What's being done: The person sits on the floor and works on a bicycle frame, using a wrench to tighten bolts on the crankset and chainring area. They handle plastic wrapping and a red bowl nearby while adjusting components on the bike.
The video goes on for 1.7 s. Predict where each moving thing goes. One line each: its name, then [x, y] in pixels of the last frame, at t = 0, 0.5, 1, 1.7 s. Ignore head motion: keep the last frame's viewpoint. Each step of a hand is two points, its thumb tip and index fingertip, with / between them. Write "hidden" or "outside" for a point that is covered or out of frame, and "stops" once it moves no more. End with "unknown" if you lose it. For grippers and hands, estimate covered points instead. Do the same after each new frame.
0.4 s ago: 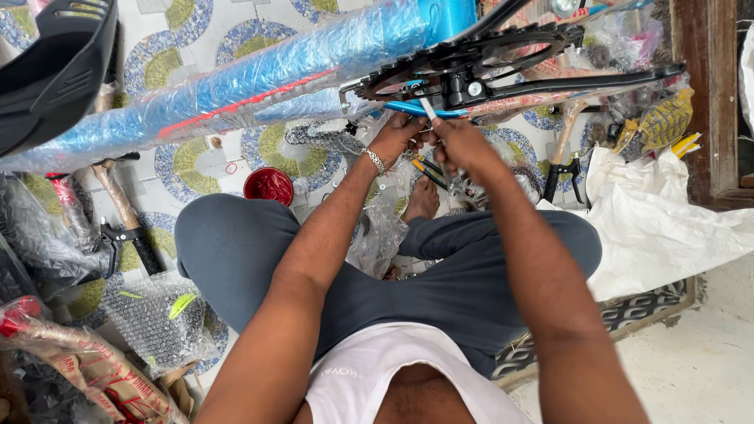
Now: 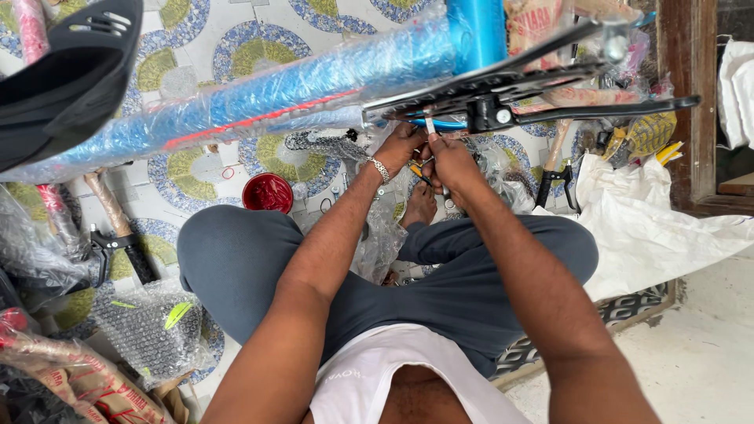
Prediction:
small metal wrench: [430, 126] [421, 127] [395, 127] hidden
blue plastic-wrapped bicycle frame with crankset: [359, 71] [367, 82] [327, 73] [316, 83]
left hand: [430, 129]/[430, 137] [431, 136]/[433, 137] [403, 155]/[416, 140] [411, 146]/[407, 136]
right hand: [433, 134]/[427, 156] [422, 138]/[414, 158] [404, 135]/[399, 132] [378, 125]/[361, 138]

